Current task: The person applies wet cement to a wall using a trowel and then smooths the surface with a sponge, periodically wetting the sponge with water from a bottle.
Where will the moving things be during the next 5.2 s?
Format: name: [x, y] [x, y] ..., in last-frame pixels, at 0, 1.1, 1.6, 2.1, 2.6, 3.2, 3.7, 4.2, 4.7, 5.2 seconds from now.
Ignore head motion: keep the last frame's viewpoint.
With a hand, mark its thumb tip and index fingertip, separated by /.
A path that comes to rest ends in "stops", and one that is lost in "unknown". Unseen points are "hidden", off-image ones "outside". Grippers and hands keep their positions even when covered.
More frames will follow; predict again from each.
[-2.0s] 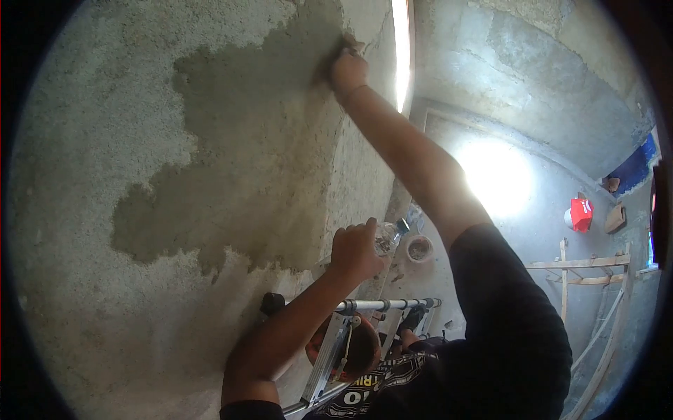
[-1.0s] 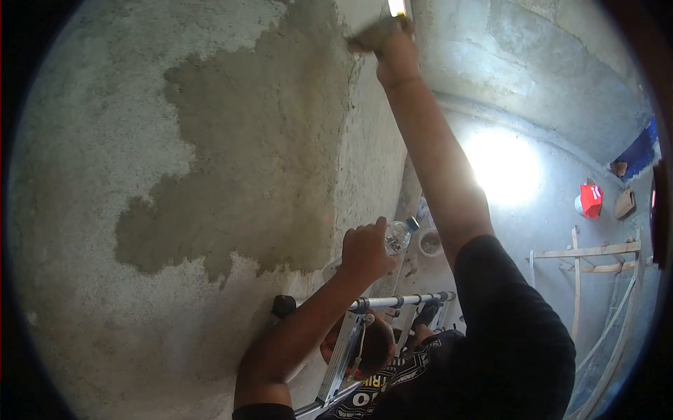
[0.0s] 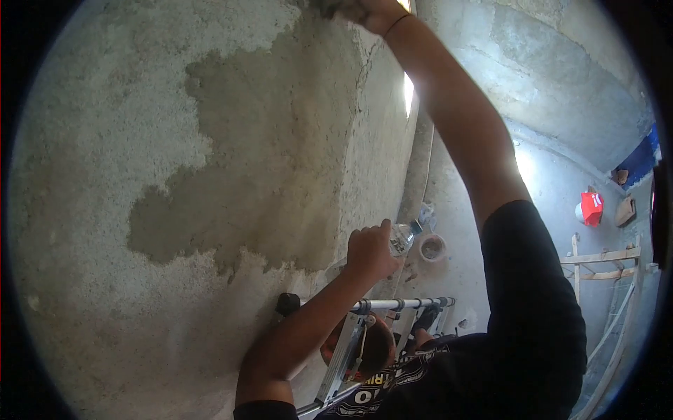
brown cement-stained smoothing sponge: [334, 7] [347, 33] [350, 69] [363, 33] [340, 1] [337, 2] [342, 5] [360, 81] [379, 67] [294, 1]
right hand: outside [342, 23]/[337, 22] [347, 58]/[347, 64] [350, 25]/[353, 27] outside outside/[333, 2] outside/[335, 3] [361, 70]/[359, 74] [370, 54]/[366, 60] outside

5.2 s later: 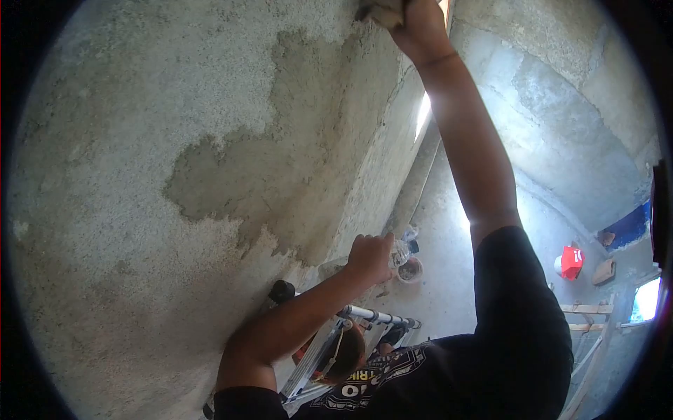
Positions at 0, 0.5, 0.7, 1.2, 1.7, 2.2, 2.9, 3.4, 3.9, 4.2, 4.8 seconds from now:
clear plastic water bottle with blue cap: [395, 254] [397, 255] [397, 262] [396, 258] [396, 255] [375, 259] [365, 256] [349, 264] [351, 265] [382, 260] [395, 258]
brown cement-stained smoothing sponge: [383, 12] [378, 51] [408, 32] [380, 64] [368, 133] [413, 117] [424, 96] [341, 152] [323, 173] [412, 140] [397, 62]
left hand: [391, 273]/[386, 244] [394, 275]/[388, 244] [393, 279]/[391, 249] [393, 277]/[388, 248] [392, 272]/[388, 244] [394, 274]/[389, 244] [389, 267]/[384, 239] [388, 265]/[389, 247] [401, 261]/[395, 242] [390, 274]/[386, 245] [391, 276]/[386, 247]
right hand: outside/[378, 6] [385, 36]/[373, 41] [420, 30]/[401, 28] [393, 42]/[378, 44] [373, 115]/[369, 116] [418, 101]/[406, 100] [425, 85]/[412, 88] [359, 134]/[340, 122] [346, 157]/[337, 139] [421, 124]/[416, 119] [395, 52]/[390, 49]

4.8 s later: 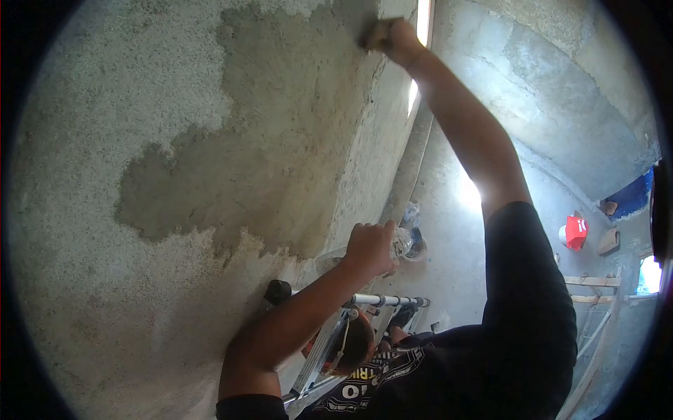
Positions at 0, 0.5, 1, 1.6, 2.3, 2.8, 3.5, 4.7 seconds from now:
brown cement-stained smoothing sponge: [380, 35] [386, 68] [394, 53] outside [428, 69] [444, 282] [458, 312] [454, 292]
left hand: [393, 263]/[385, 233] [397, 267]/[389, 237] [396, 266]/[388, 234] [394, 266]/[386, 235] [399, 263]/[391, 230] [398, 254]/[389, 220] [391, 253]/[387, 217] [395, 258]/[397, 219]
right hand: [376, 24]/[371, 21] [388, 55]/[380, 57] [390, 41]/[386, 40] outside [441, 66]/[438, 52] [453, 276]/[448, 268] [466, 305]/[463, 297] [464, 286]/[460, 278]

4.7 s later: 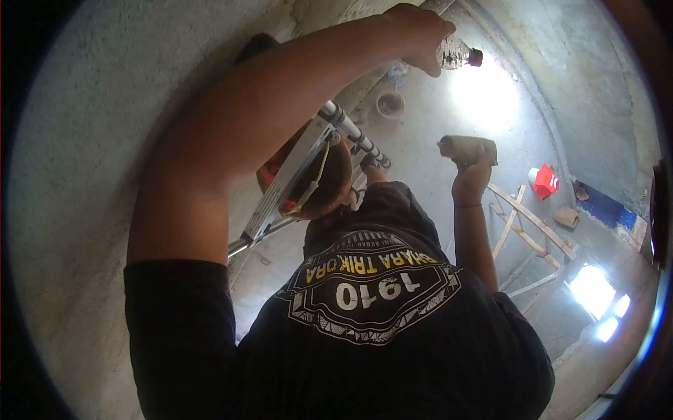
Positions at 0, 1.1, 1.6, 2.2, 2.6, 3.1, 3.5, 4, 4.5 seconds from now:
clear plastic water bottle with blue cap: [449, 54] [472, 47] [441, 27] [431, 21] [434, 26] [445, 32] [440, 22] [455, 33] [459, 51]
brown cement-stained smoothing sponge: [467, 150] [491, 16] [459, 4] outside outside outside outside [464, 3] [486, 17]
left hand: [430, 72]/[442, 33] [486, 69]/[481, 33] [462, 33]/[445, 8] [444, 31]/[435, 6] [449, 36]/[436, 10] [460, 49]/[444, 19] [457, 36]/[440, 11] [467, 60]/[461, 14] [470, 74]/[468, 33]
right hand: [482, 148]/[476, 139] [489, 27]/[481, 18] [532, 6]/outside unknown

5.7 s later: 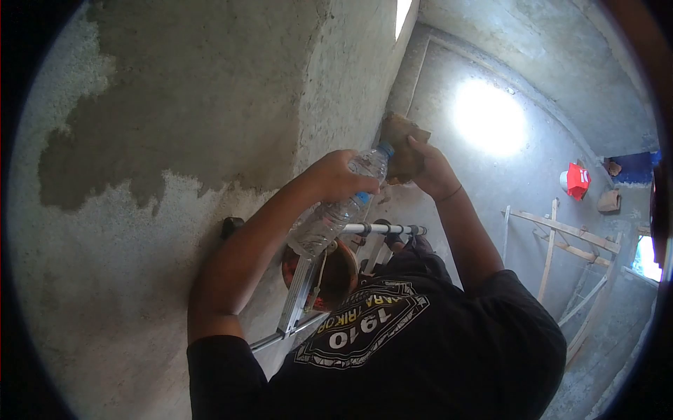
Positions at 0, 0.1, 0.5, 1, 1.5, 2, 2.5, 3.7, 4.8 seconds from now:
clear plastic water bottle with blue cap: [342, 201] [340, 201] [338, 207] [336, 209] [343, 167] [341, 172] [341, 171] [343, 175] [346, 169]
brown cement-stained smoothing sponge: [404, 145] [400, 147] [400, 154] [393, 161] [396, 128] outside outside outside outside
left hand: [373, 190]/[362, 169] [372, 192]/[359, 172] [373, 195]/[354, 174] [371, 198]/[348, 174] [362, 158]/[328, 128] [367, 167]/[335, 134] [366, 166]/[334, 134] [363, 174]/[336, 137] [364, 175]/[339, 140]
right hand: [412, 139]/[397, 136] [409, 142]/[393, 139] [404, 150]/[390, 144] [398, 155]/[384, 153] [407, 119]/[395, 112] outside outside outside outside

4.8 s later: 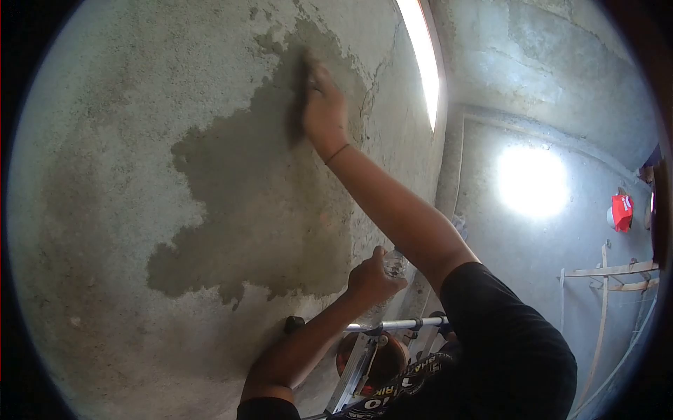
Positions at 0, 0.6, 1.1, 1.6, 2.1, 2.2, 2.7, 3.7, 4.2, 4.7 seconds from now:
clear plastic water bottle with blue cap: [388, 278] [388, 278] [391, 269] [390, 264] stops
brown cement-stained smoothing sponge: [312, 71] [278, 43] [352, 97] [394, 114] [345, 55] [376, 81] [330, 56] [296, 57] [360, 111] [392, 82]
right hand: [319, 90]/[317, 70] [290, 56]/[295, 40] [352, 87]/[352, 85] [383, 97]/[378, 97] [353, 59]/[348, 50] [378, 72]/[375, 64] [344, 73]/[340, 62] [302, 66]/[295, 67] [361, 90]/[359, 91] [411, 75]/[395, 61]

